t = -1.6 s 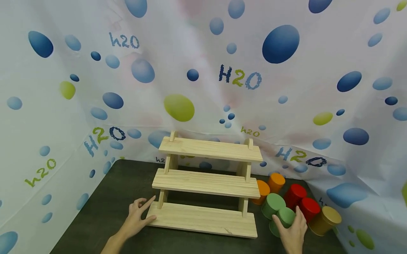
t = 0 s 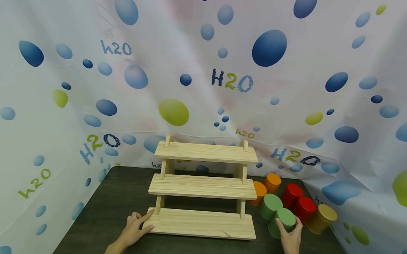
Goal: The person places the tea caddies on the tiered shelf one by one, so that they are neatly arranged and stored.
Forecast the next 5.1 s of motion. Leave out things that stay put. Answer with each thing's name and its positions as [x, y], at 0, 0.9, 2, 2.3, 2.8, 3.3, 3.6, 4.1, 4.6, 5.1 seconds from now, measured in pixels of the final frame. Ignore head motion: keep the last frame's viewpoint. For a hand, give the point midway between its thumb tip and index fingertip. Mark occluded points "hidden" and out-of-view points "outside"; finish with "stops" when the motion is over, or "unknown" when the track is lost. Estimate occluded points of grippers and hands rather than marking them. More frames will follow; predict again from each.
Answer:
green tea caddy: [282, 223] [283, 216] [257, 212] [246, 214] [229, 214] [211, 214] [199, 213] [185, 214] [173, 212] [169, 209]
right hand: [288, 218] [288, 210] [260, 206] [248, 206] [230, 206] [211, 207] [198, 208] [184, 208] [172, 206] [166, 203]

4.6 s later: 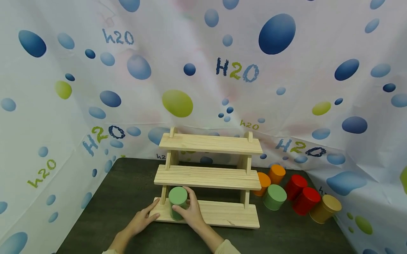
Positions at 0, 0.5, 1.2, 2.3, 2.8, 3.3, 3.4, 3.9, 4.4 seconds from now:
green tea caddy: [178, 202] [175, 200] [171, 200] stops
right hand: [177, 197] [172, 194] [168, 195] [167, 196] [178, 195] [193, 195] [196, 194] [212, 193] [227, 192]

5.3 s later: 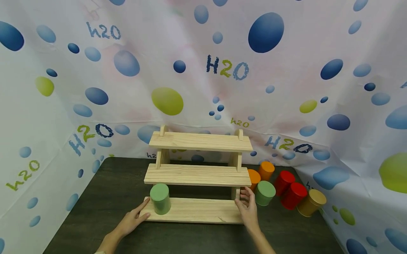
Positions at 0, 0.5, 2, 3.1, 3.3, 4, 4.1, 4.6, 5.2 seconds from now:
right hand: [241, 192] [260, 196] [317, 204] [326, 198] [324, 197] [320, 200] stops

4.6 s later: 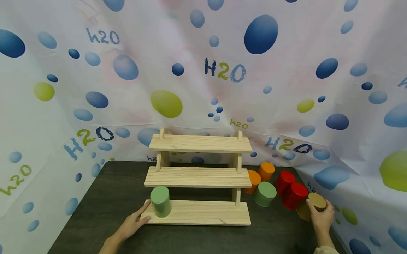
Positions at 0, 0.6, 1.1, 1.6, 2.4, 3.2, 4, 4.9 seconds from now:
gold tea caddy: [312, 206] [312, 206] [303, 201] [284, 197] [257, 193] [228, 195] [201, 196] [184, 200]
right hand: [320, 200] [320, 201] [312, 194] [290, 189] [261, 185] [230, 187] [201, 189] [183, 195]

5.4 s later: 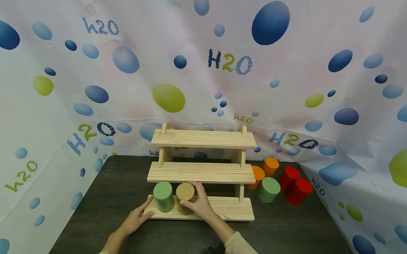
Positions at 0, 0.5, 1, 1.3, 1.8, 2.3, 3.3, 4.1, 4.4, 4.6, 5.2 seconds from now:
right hand: [183, 193] [183, 193] [183, 193] [185, 193] [197, 192] [211, 191] [251, 191] [278, 194] [287, 193] [293, 192] [307, 187]

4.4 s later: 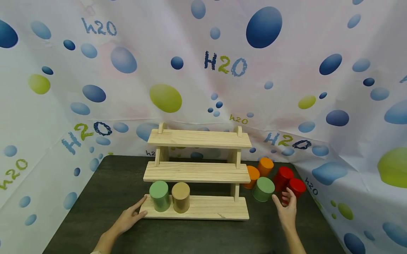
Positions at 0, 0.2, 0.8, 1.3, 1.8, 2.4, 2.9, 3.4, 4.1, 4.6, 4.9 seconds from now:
red tea caddy: [294, 190] [294, 190] [295, 190] [295, 191] [294, 191] [293, 191] [291, 189] [287, 189] [276, 191] [263, 193] [252, 196]
right hand: [281, 192] [287, 191] [300, 186] [298, 188] [298, 188] [296, 187] [295, 184] [289, 184] [279, 187] [266, 189] [255, 191]

